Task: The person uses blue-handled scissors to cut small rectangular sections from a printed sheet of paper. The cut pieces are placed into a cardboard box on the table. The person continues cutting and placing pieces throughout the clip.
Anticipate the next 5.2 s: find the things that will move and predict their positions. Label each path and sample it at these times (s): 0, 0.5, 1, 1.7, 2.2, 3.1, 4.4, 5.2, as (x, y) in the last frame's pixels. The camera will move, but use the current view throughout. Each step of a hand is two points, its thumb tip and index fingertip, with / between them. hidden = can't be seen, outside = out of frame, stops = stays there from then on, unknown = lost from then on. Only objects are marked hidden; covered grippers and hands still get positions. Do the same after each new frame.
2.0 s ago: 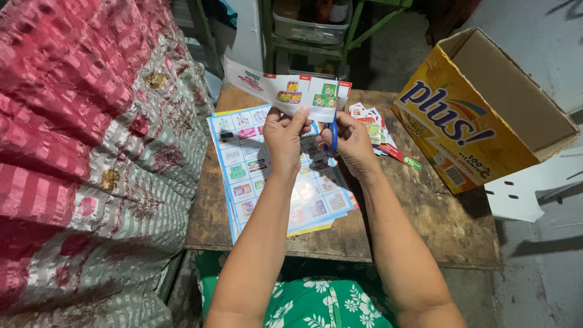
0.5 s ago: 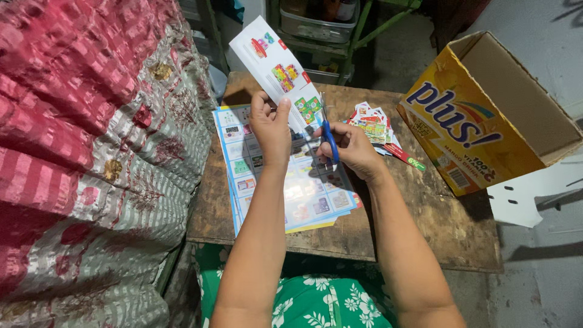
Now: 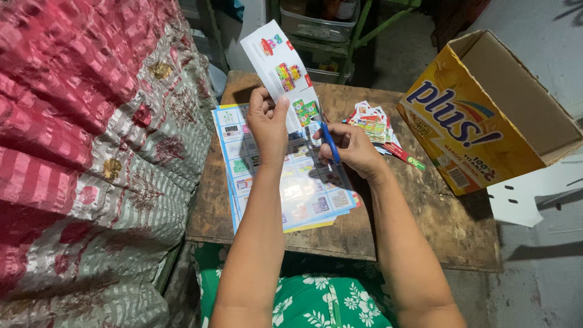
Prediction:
white printed paper strip: (286, 77) (287, 78) (296, 85) (308, 98) (310, 98) (310, 99) (315, 98) (320, 102)
left hand: (286, 98)/(279, 91) (285, 97)/(278, 90) (300, 107)/(285, 83) (303, 114)/(294, 87) (302, 113)/(287, 83) (301, 111)/(289, 82) (316, 119)/(306, 89) (303, 111)/(288, 83)
right hand: (320, 150)/(316, 138) (319, 154)/(317, 142) (318, 152)/(316, 140) (323, 156)/(317, 143) (322, 162)/(315, 149) (321, 162)/(314, 149) (317, 150)/(313, 137) (319, 150)/(313, 141)

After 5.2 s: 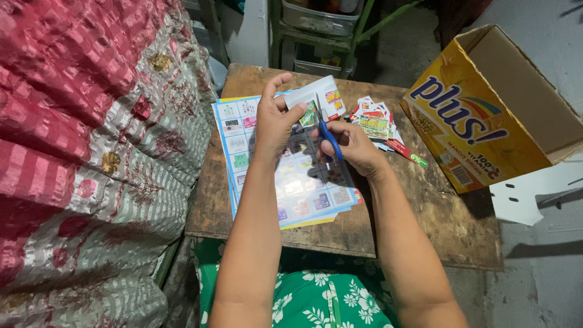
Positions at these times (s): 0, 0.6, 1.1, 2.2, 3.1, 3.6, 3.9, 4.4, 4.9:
blue-handled scissors: (324, 129) (324, 129) (323, 128) (323, 138) (322, 133) (323, 134) (322, 133) (354, 141) (406, 100)
white printed paper strip: (322, 97) (323, 97) (322, 97) (317, 92) (323, 159) stops
small green picture cutout: hidden hidden hidden (294, 94) (302, 108) (308, 114) (308, 115) (305, 154) (341, 134)
left hand: (305, 106)/(289, 76) (306, 107)/(292, 78) (305, 106)/(291, 77) (293, 94)/(289, 78) (303, 109)/(295, 79) (309, 115)/(302, 82) (310, 116)/(302, 81) (303, 155)/(317, 126) (336, 133)/(346, 126)
right hand: (321, 146)/(315, 136) (320, 146)/(315, 135) (319, 148)/(314, 135) (334, 156)/(312, 147) (324, 155)/(312, 142) (321, 153)/(313, 139) (318, 155)/(313, 140) (361, 160)/(340, 144) (388, 116)/(392, 100)

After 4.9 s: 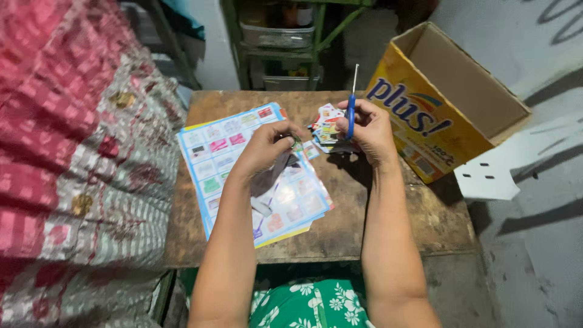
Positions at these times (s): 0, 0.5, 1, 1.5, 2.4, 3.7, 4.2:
blue-handled scissors: (352, 105) (376, 101) (373, 104) (369, 104) (334, 109) (303, 122) (284, 147)
white printed paper strip: (270, 182) (270, 182) (270, 182) (270, 182) (281, 191) (245, 110) (236, 104)
small green picture cutout: (297, 145) (342, 127) (342, 126) (333, 128) stops
left hand: (293, 144)/(302, 137) (338, 129)/(348, 111) (339, 122)/(345, 110) (299, 118)/(300, 106) (279, 154)/(277, 147) (249, 112)/(240, 101) (241, 109)/(232, 101)
right hand: (338, 122)/(341, 106) (359, 114)/(367, 102) (357, 116)/(367, 106) (353, 117)/(362, 105) (320, 124)/(327, 110) (291, 145)/(293, 121) (285, 170)/(281, 152)

